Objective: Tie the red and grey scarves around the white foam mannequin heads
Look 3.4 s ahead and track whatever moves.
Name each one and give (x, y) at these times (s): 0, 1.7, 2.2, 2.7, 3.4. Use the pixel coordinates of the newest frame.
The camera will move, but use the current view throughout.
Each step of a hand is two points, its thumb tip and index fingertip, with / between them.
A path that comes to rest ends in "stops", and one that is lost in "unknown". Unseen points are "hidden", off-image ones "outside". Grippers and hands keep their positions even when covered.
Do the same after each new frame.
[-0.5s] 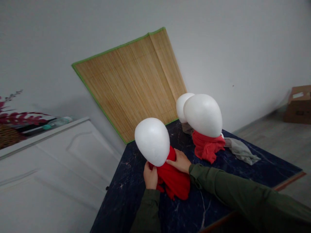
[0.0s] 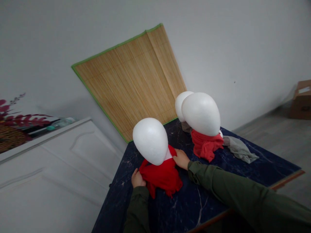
white foam mannequin head: (152, 143) hidden hidden (120, 143) (119, 145)
deep red scarf: (161, 176) (162, 168) (158, 176) (159, 176) (164, 181)
right hand: (175, 157)/(170, 151) (185, 145)/(182, 142) (169, 180)/(167, 175) (169, 178)/(168, 174) (179, 168)/(174, 168)

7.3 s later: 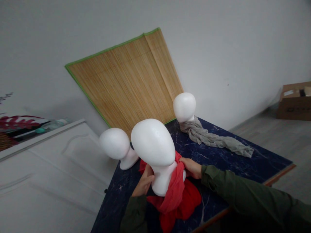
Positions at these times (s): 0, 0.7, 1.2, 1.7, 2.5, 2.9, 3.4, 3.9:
white foam mannequin head: (156, 150) (108, 165) (105, 169) stops
white foam mannequin head: (185, 109) (185, 109) (185, 109) (185, 109) (185, 109) (185, 109) (166, 111) (157, 116)
coral red scarf: (175, 188) (176, 179) (181, 175) stops
grey scarf: (211, 138) (211, 138) (211, 138) (199, 134) (192, 140) (188, 139) (189, 137) (184, 140)
left hand: (154, 174)/(156, 159) (124, 182)/(115, 179) (122, 184)/(111, 181) (133, 194)/(130, 188) (180, 167)/(180, 161) stops
right hand: (178, 161)/(175, 166) (177, 172)/(179, 171) (180, 155)/(182, 156) (197, 144)/(199, 144) (190, 131)/(190, 131) (189, 124)/(199, 122) (192, 124)/(197, 120) (187, 125)/(187, 126)

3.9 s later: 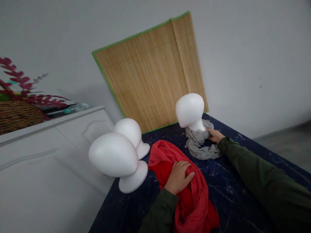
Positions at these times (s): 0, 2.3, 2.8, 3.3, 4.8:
white foam mannequin head: (190, 113) hidden hidden (86, 193) (86, 193)
grey scarf: (200, 143) (190, 167) (187, 169) (177, 180) (194, 185)
right hand: (205, 128)/(204, 128) (199, 176)/(200, 181) (196, 183)/(200, 188) (184, 200)/(183, 203) (202, 168)/(200, 170)

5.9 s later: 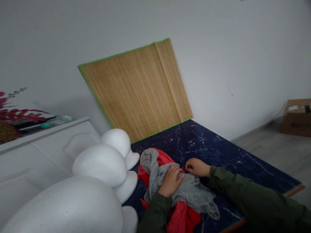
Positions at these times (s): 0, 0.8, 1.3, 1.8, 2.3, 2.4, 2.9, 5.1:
white foam mannequin head: (70, 208) (70, 208) (70, 208) (70, 208) (70, 208) (70, 208) (70, 208) (211, 151)

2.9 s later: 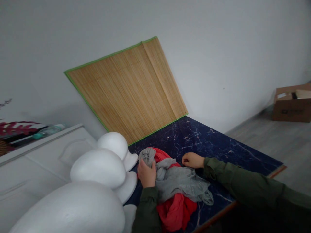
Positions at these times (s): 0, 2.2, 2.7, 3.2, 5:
white foam mannequin head: (73, 210) (201, 144) (198, 148) stops
grey scarf: (175, 181) hidden hidden outside (237, 154)
left hand: (153, 163)/(149, 160) (219, 163)/(187, 155) (233, 231)/(216, 207) outside/(190, 227) (137, 134)/(136, 136)

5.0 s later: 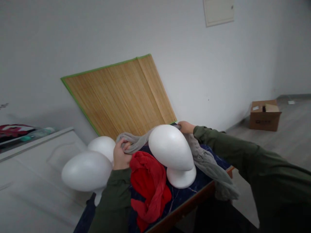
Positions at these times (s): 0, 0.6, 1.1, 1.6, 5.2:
coral red scarf: (157, 183) (157, 183) (157, 183) (157, 183) (166, 163)
grey scarf: (199, 155) (164, 182) (194, 185) (190, 186) (172, 137)
left hand: (125, 139)/(124, 141) (150, 184)/(153, 184) (187, 190)/(184, 178) (191, 184)/(188, 173) (156, 163)/(151, 154)
right hand: (179, 131)/(177, 128) (196, 158)/(193, 150) (195, 178)/(189, 174) (190, 192)/(183, 189) unknown

